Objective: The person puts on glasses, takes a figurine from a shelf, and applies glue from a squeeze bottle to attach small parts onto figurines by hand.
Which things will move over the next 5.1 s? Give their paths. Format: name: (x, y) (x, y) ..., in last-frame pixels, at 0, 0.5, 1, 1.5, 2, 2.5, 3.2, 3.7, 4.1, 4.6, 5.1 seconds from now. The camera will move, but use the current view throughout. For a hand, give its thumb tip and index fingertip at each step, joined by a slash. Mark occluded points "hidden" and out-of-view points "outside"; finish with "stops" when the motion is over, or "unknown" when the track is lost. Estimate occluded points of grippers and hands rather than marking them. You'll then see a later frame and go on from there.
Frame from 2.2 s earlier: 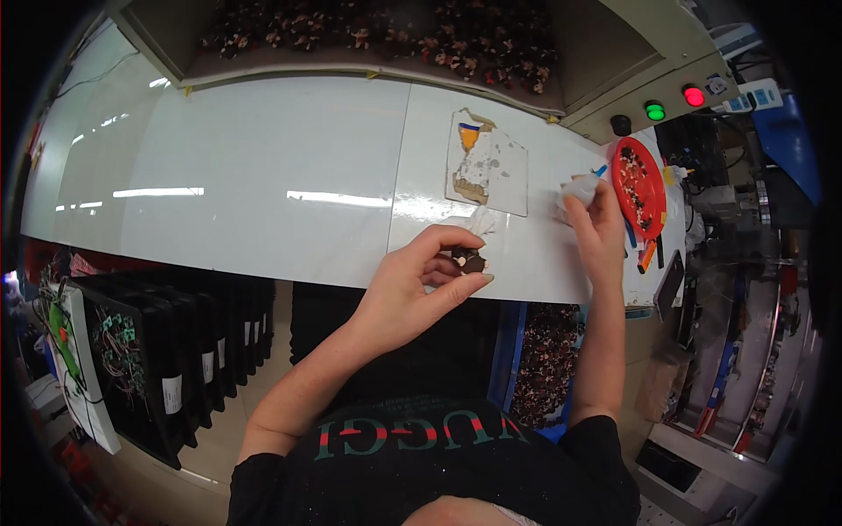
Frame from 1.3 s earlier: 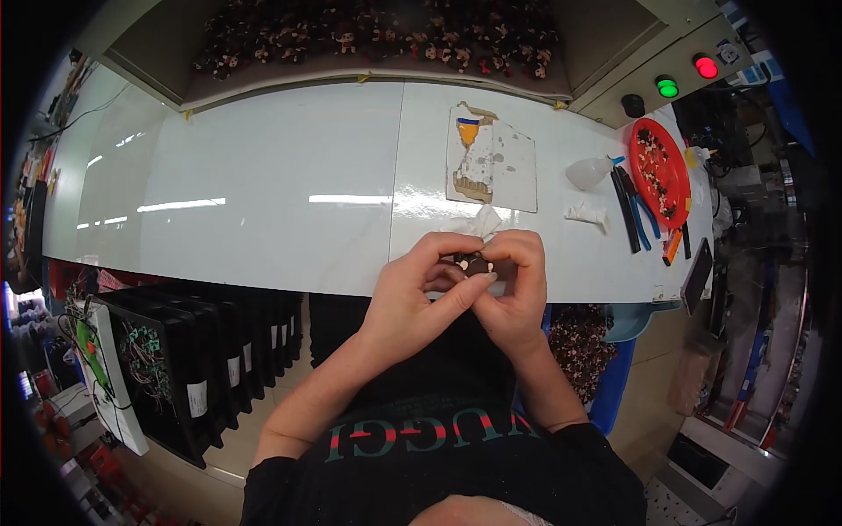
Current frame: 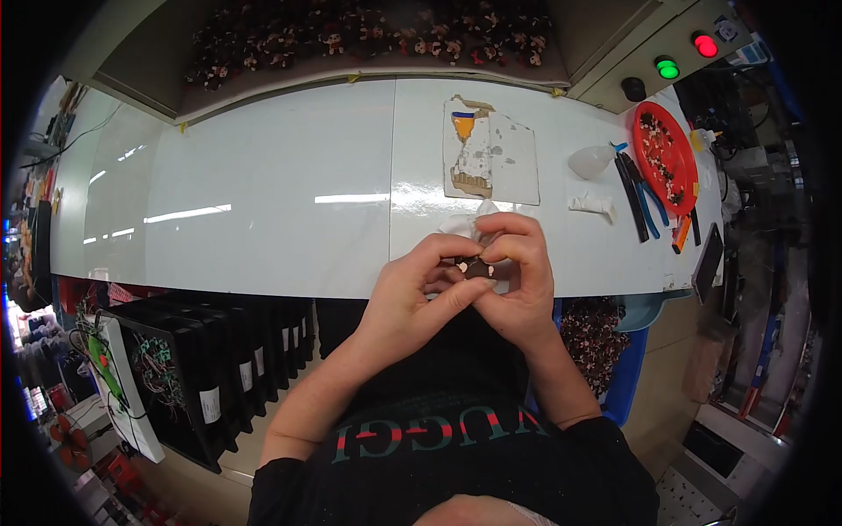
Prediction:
left hand: (477, 287)/(475, 251) (475, 293)/(475, 256) (470, 305)/(471, 266) (472, 306)/(472, 268) (472, 304)/(476, 265) (472, 302)/(477, 265) (473, 304)/(476, 266) (474, 301)/(477, 263) (474, 303)/(476, 264) (481, 288)/(480, 256) (481, 290)/(476, 258)

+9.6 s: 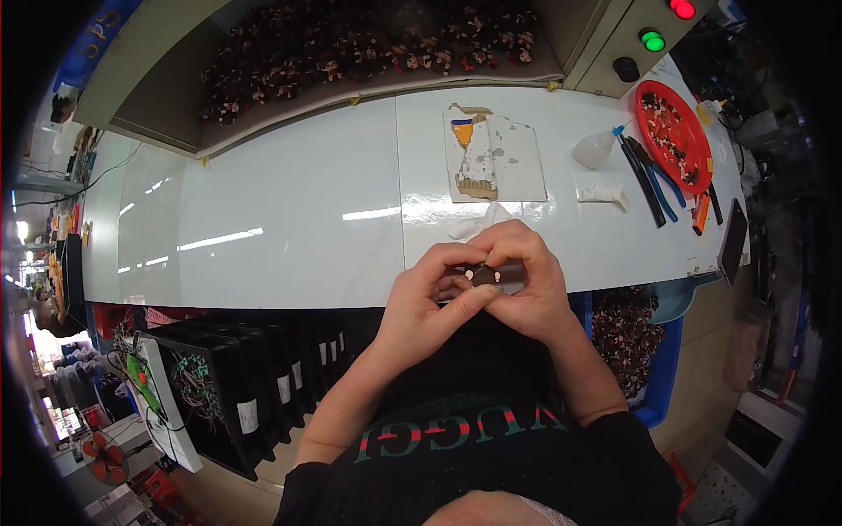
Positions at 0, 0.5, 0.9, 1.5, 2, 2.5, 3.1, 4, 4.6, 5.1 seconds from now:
translucent glue bottle with blue nozzle: (593, 149) (593, 149) (593, 149) (593, 149) (608, 147) (599, 256) (562, 259) (560, 256) (553, 257) (549, 258)
right hand: (467, 287)/(488, 260) (467, 287)/(489, 255) (471, 282)/(491, 253) (575, 238)/(616, 195) (597, 167)/(604, 141) (594, 282)/(598, 241) (553, 275)/(565, 246) (559, 275)/(573, 242) (552, 276)/(568, 243) (552, 277)/(570, 242)

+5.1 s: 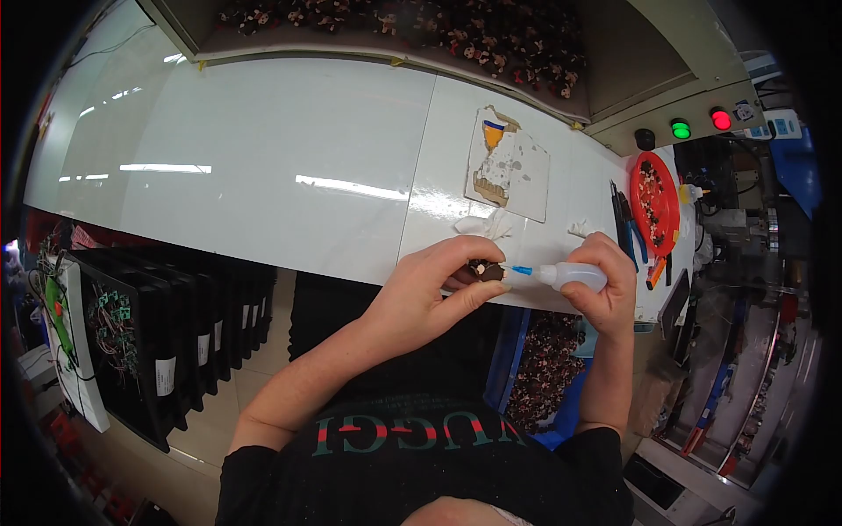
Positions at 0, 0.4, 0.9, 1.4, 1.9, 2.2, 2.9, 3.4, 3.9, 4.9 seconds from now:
translucent glue bottle with blue nozzle: (571, 276) (571, 276) (597, 192) stops
small twisted white tissue wad: (581, 229) (581, 229) (581, 229) (573, 246) (505, 272) (493, 272) (505, 274) (501, 224) stops
right hand: (552, 293)/(570, 266) (554, 292)/(569, 265) (585, 200)/(596, 185) (574, 255)/(580, 240) (526, 285)/(521, 266) (522, 275)/(528, 255) (493, 283)/(513, 256) (545, 257)/(554, 243) (491, 282)/(521, 257) (477, 278)/(514, 257)

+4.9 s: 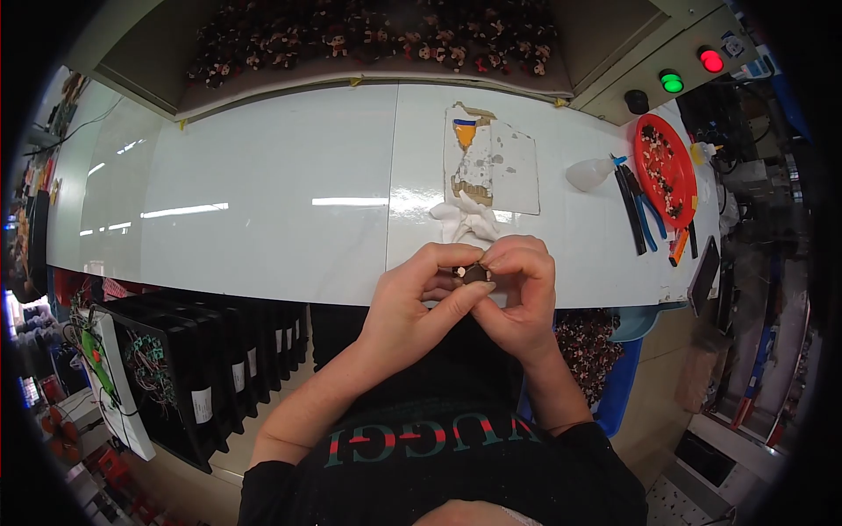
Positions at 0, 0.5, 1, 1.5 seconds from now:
left hand: (481, 288)/(477, 257) (480, 297)/(480, 271) (473, 305)/(466, 279) (477, 300)/(475, 272)
right hand: (463, 289)/(494, 263) (472, 294)/(507, 267) (482, 273)/(506, 256) (470, 285)/(505, 268)

